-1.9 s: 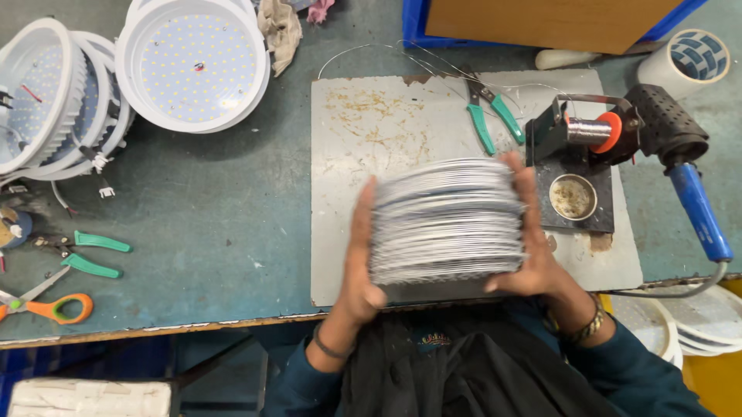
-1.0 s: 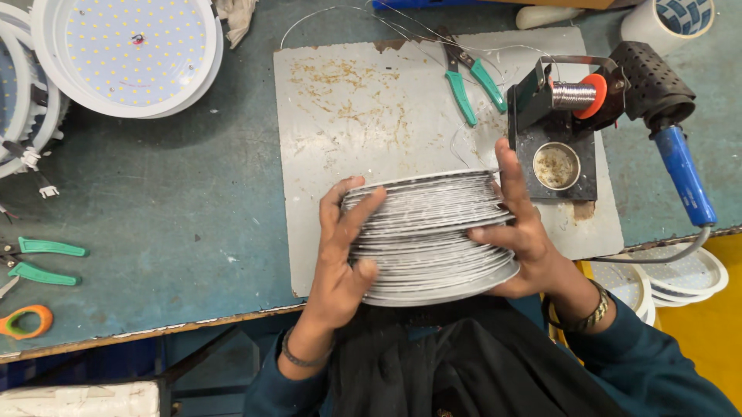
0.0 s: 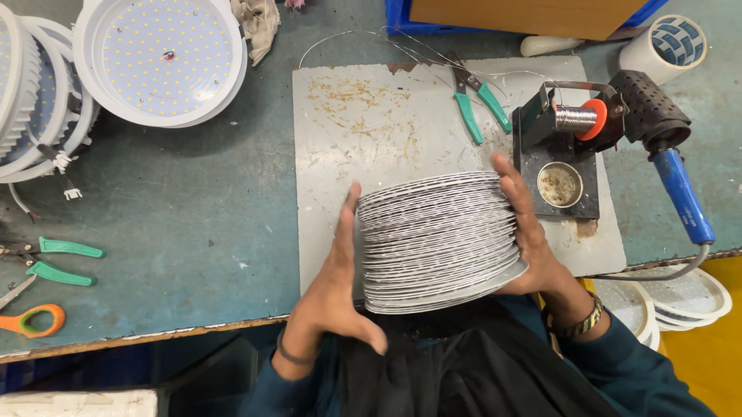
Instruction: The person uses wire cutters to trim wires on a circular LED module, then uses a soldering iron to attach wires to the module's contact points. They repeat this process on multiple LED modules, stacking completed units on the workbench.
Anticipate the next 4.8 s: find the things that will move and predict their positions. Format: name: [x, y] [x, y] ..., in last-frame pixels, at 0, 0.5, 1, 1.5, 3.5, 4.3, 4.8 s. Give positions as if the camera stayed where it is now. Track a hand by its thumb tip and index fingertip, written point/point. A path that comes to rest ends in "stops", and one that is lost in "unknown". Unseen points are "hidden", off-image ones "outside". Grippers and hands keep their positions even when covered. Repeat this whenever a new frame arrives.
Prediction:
stack of round LED boards: [438, 242] [458, 245] [446, 184] [439, 187] [451, 194] [433, 199] [416, 151]
LED module in white round housing: [12, 79] hidden hidden hidden outside [207, 292] [328, 297]
left hand: [383, 358]/[343, 209] [428, 310]/[368, 210] [405, 176]/[414, 166] [399, 187]/[383, 176] outside [254, 342]/[254, 333] [337, 359]/[337, 354]
right hand: [466, 280]/[504, 178] [500, 244]/[527, 173] [466, 171]/[452, 165] [460, 173]/[466, 182] [449, 256]/[496, 225] [427, 271]/[470, 241] [418, 228]/[450, 175]

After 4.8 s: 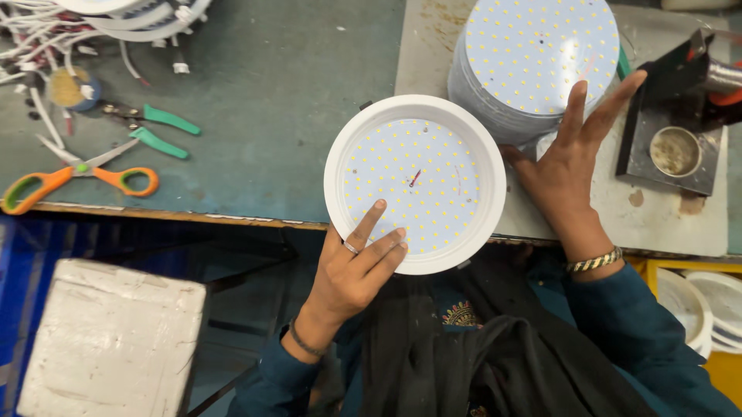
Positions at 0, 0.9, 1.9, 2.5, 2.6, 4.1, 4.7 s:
stack of round LED boards: [536, 58] [507, 94] stops
LED module in white round housing: [414, 184] [403, 192] [400, 197] [398, 192] [398, 190] [420, 196] [423, 201]
green-handled wire cutters: [624, 60] [624, 60] [624, 60] [624, 60] [624, 60] [656, 104] [539, 211]
left hand: [396, 252]/[398, 248] [423, 278]/[409, 238] [388, 223]/[388, 196] [399, 216]/[401, 211] [400, 216]/[400, 212] [415, 209]/[415, 204] [424, 216]/[420, 211]
right hand: [498, 153]/[587, 85] [450, 230]/[479, 173] [464, 179]/[471, 134] [459, 174]/[465, 132] [459, 174]/[466, 133] [670, 79]/[652, 87] [579, 265]/[531, 199]

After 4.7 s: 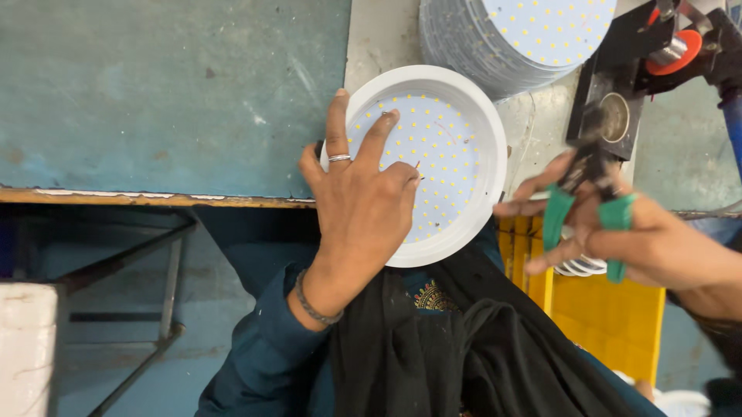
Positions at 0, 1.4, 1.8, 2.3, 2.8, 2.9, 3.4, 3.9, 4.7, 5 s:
LED module in white round housing: [414, 166] [430, 164] [433, 163] [434, 165] [433, 165] [432, 164] stops
green-handled wire cutters: [588, 197] [492, 213] [497, 211] [499, 216] [499, 219] [499, 218] [497, 215] [501, 214] [567, 183] [615, 164]
left hand: [414, 184]/[409, 177] [422, 178]/[419, 178] [423, 179]/[420, 183] [427, 179]/[420, 185] [426, 179]/[421, 185] [425, 179]/[420, 185] [424, 179]/[419, 186] [418, 176]/[420, 181] [421, 172]/[432, 169] [441, 172]/[436, 176]
right hand: [589, 247]/[549, 174] [500, 249]/[468, 227] [497, 246]/[475, 231] [506, 258]/[492, 232] [506, 244]/[496, 231] [501, 243]/[490, 226] [491, 239]/[482, 219] [496, 247]/[481, 224] [556, 224]/[536, 196] [611, 207]/[584, 167]

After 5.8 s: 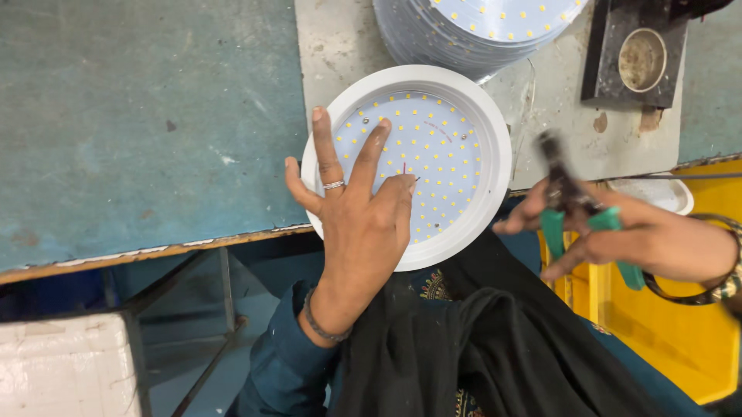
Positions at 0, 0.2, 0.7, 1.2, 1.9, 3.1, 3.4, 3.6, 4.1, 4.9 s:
LED module in white round housing: [407, 168] [404, 164] [396, 164] [397, 163] [396, 159] [397, 156] [397, 156] [395, 154] [391, 154] [400, 162]
green-handled wire cutters: [574, 211] [526, 225] [486, 201] [477, 201] [579, 155] [474, 200] [472, 200] [476, 201] [530, 208] [469, 205]
left hand: [412, 185]/[402, 199] [408, 184]/[399, 194] [397, 184]/[397, 191] [392, 183]/[393, 192] [400, 180]/[397, 189] [399, 171]/[396, 172] [399, 169]/[396, 168] [399, 168]/[394, 175] [393, 177]/[391, 181] [399, 174]/[391, 186]
right hand: [581, 244]/[538, 213] [538, 258]/[491, 226] [488, 231]/[477, 210] [486, 223]/[481, 209] [584, 200]/[541, 164] [488, 235]/[478, 214] [491, 224]/[484, 211] [490, 222]/[486, 208] [552, 233]/[515, 201] [482, 231]/[472, 209]

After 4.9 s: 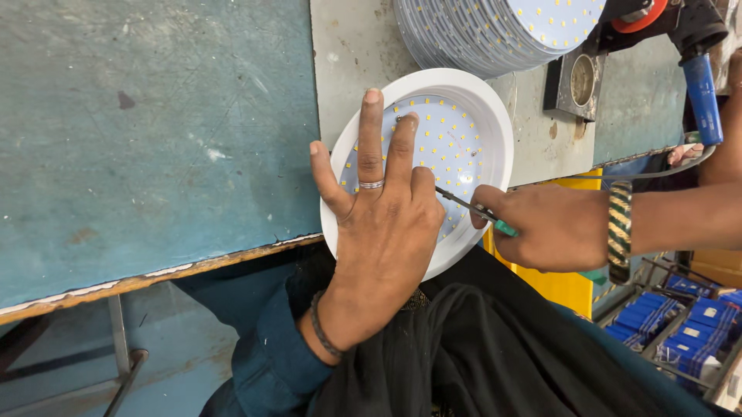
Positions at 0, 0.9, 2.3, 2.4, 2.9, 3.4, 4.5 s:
LED module in white round housing: [417, 174] [416, 182] [437, 193] [438, 195] [437, 196] [434, 191] [426, 202]
green-handled wire cutters: [499, 224] [521, 191] [543, 112] stops
blue-handled soldering iron: [698, 76] [698, 76] hidden hidden hidden hidden [595, 227]
left hand: [416, 187]/[405, 200] [423, 194]/[412, 205] [434, 220]/[422, 222] [434, 224]/[425, 222] [428, 222]/[424, 221] [423, 218]/[420, 216] [414, 219]/[409, 223]
right hand: [493, 245]/[475, 220] [520, 221]/[493, 180] [492, 183]/[508, 149] [496, 179]/[512, 143] [516, 181]/[537, 153] [623, 145]/[639, 125] [636, 232]/[624, 217]

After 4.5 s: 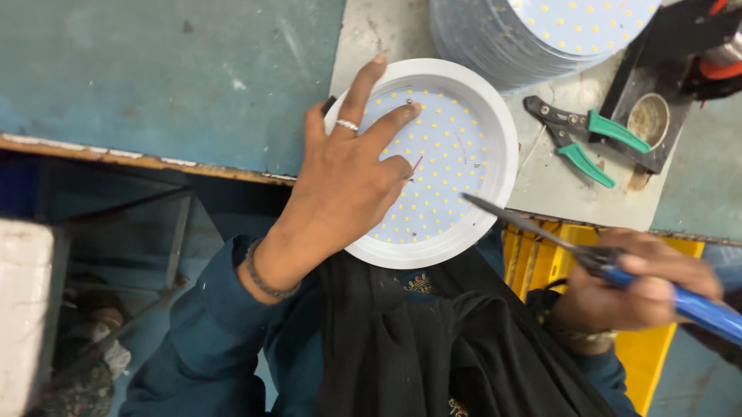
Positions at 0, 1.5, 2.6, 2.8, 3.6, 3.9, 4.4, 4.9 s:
LED module in white round housing: [417, 163] [416, 153] [375, 148] [379, 152] [385, 141] [393, 142] [391, 138] [383, 139]
blue-handled soldering iron: [620, 269] [583, 233] [525, 165] [520, 154] [524, 147] [533, 149] [565, 211] [531, 212]
left hand: [402, 176]/[396, 179] [402, 160]/[395, 165] [446, 76]/[438, 46] [404, 132]/[393, 116] [379, 158]/[373, 165] [389, 159]/[373, 162] [381, 164]/[371, 163] [373, 160]/[360, 164]
right hand: [665, 279]/[659, 265] [631, 240]/[619, 224] [449, 191]/[485, 193] [453, 189]/[484, 187] [461, 193]/[491, 191] [463, 192]/[497, 196] [526, 242]/[564, 235] [546, 220]/[543, 208]

